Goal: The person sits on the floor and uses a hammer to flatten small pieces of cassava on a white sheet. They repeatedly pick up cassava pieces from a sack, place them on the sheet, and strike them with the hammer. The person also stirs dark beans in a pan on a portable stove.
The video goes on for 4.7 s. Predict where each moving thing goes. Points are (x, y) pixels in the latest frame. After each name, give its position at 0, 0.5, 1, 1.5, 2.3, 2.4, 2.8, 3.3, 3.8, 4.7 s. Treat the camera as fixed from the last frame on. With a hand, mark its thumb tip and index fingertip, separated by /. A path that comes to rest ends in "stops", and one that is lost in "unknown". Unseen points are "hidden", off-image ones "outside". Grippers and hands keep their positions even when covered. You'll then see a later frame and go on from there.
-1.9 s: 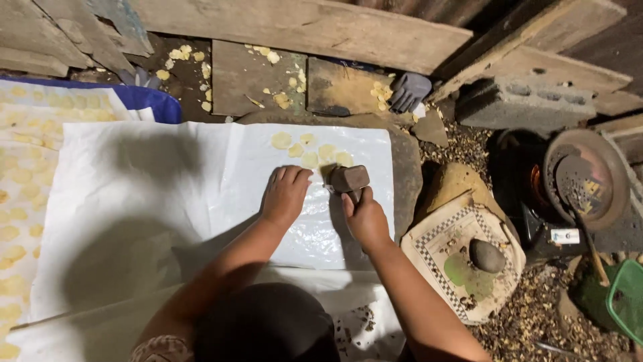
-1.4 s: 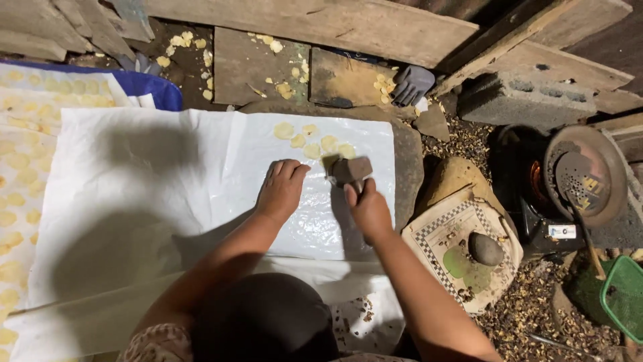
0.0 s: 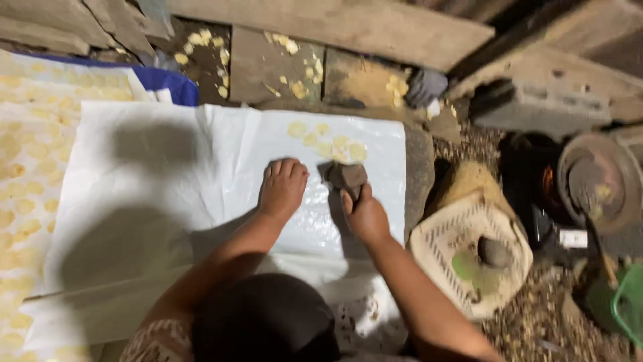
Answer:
short-handled metal hammer: (350, 179) (347, 177) (343, 174) (344, 156) (331, 164) (331, 164) (344, 161) (327, 162) (341, 145) (312, 133)
left hand: (308, 172)/(303, 171) (308, 171)/(303, 171) (304, 170)/(301, 171) (293, 190)/(294, 181) (292, 163)/(293, 144) (292, 173)/(285, 146) (300, 190)/(290, 161) (279, 179)/(285, 171) (284, 159)/(283, 136) (268, 166)/(273, 145)
right hand: (343, 191)/(361, 186) (339, 190)/(356, 190) (337, 185)/(353, 185) (339, 173)/(356, 176) (332, 180)/(348, 179) (326, 180)/(345, 177) (326, 178)/(348, 173) (320, 174)/(340, 174) (320, 161)/(338, 162) (306, 150)/(326, 152)

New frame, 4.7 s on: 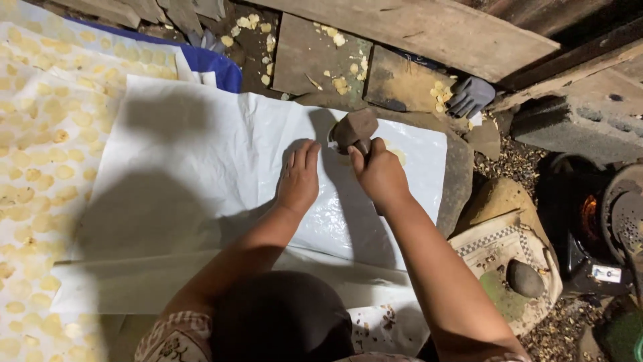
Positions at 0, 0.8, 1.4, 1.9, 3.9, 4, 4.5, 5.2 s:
short-handled metal hammer: (357, 132) (359, 127) (354, 151) (353, 137) (426, 198) stops
perforated ladle with wooden handle: (631, 241) (631, 241) (631, 241) (631, 241) outside outside outside outside
left hand: (309, 161)/(318, 141) (311, 159)/(320, 139) (310, 161)/(318, 137) (310, 160)/(317, 139) (359, 263)/(382, 243) (361, 265)/(379, 244) (330, 229)/(340, 223) (328, 228)/(340, 223)
right hand: (351, 149)/(369, 154) (355, 144)/(373, 150) (348, 168)/(365, 170) (352, 157)/(368, 159) outside outside (633, 283)/(633, 285) (631, 283)/(632, 285)

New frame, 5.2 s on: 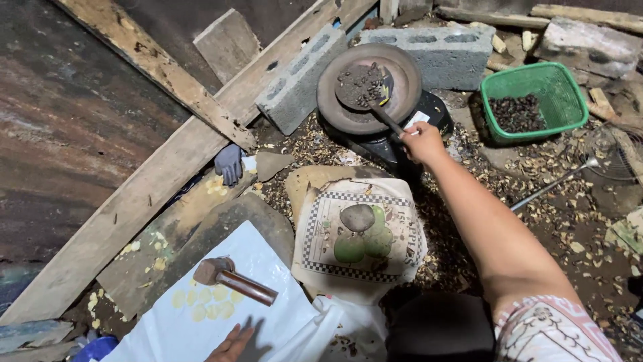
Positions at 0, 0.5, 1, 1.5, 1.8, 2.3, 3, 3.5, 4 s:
perforated ladle with wooden handle: (378, 109) (386, 96) (403, 102) (375, 118) (377, 115) (373, 112) (381, 110) (380, 115) (378, 115)
right hand: (403, 137)/(407, 135) (420, 126)/(422, 129) (436, 130)/(439, 128) (410, 139)/(414, 140) (412, 137)/(415, 138) (409, 130)/(409, 131) (416, 131)/(419, 134) stops

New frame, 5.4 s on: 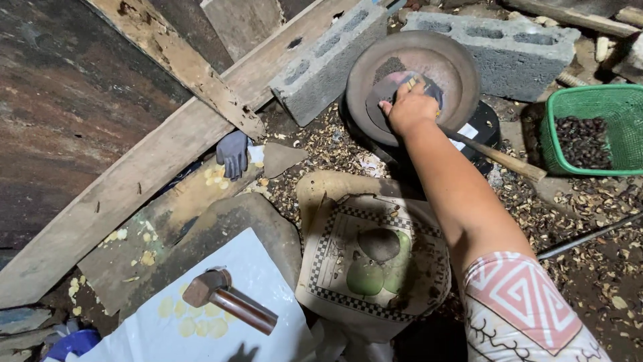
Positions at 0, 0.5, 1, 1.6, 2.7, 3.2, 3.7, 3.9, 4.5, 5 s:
rounded grey stone: (379, 244) (379, 244) (379, 244) (372, 242) (376, 265) (381, 255) (363, 266) (369, 255) (350, 271) (355, 263)
right hand: (382, 102)/(407, 93) (414, 77)/(410, 82) (395, 112)/(398, 100) (375, 263)/(362, 235) (379, 279)/(375, 252) (380, 270)/(381, 246) (368, 279)/(361, 254) (370, 267)/(369, 244) (354, 283)/(350, 262) (362, 280)/(358, 257)

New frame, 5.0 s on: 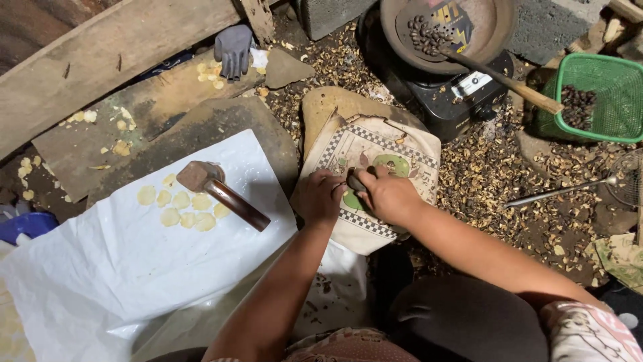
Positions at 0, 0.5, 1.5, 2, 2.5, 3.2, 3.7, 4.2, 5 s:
short-handled metal hammer: (219, 190) (219, 190) (219, 190) (219, 190) (219, 190) (219, 190) (219, 190) (201, 190) (93, 201)
rounded grey stone: (358, 181) (345, 176) (376, 149) stops
left hand: (346, 187)/(341, 182) (355, 211)/(329, 177) (348, 198)/(343, 182) (342, 182)/(340, 184) (327, 175)/(333, 182) (342, 174)/(346, 183) (178, 150)/(193, 165) (141, 231)/(143, 225) (136, 234)/(128, 233)
right hand: (362, 196)/(362, 175) (351, 189)/(349, 168) (386, 176)/(378, 165) (364, 198)/(364, 194) (347, 199)/(346, 190) (390, 171)/(387, 171) (364, 166)/(363, 159) (209, 211)/(222, 200) (108, 230)/(124, 224)

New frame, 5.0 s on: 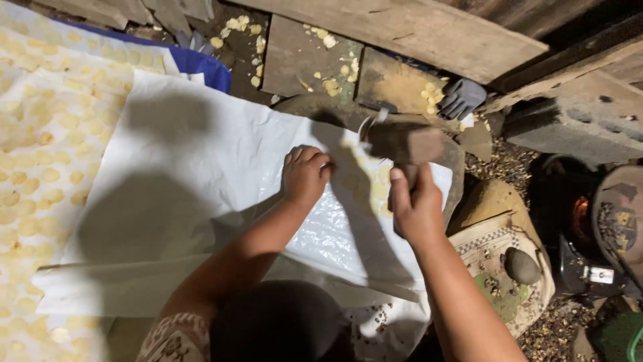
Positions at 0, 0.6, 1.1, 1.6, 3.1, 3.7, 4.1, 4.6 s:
short-handled metal hammer: (406, 147) (360, 144) (359, 148) (352, 140) (328, 132) (355, 131) (327, 160) (320, 155)
left hand: (329, 169)/(327, 164) (312, 169)/(306, 169) (311, 167)/(307, 166) (297, 176)/(297, 165) (308, 178)/(304, 170) (313, 171)/(305, 166) (297, 173)/(290, 166) (294, 172)/(289, 164)
right hand: (391, 175)/(402, 181) (351, 171)/(372, 168) (349, 172)/(368, 170) (347, 159)/(364, 163) (328, 150)/(345, 152) (346, 161)/(365, 163) (325, 182)/(345, 181) (322, 172)/(340, 171)

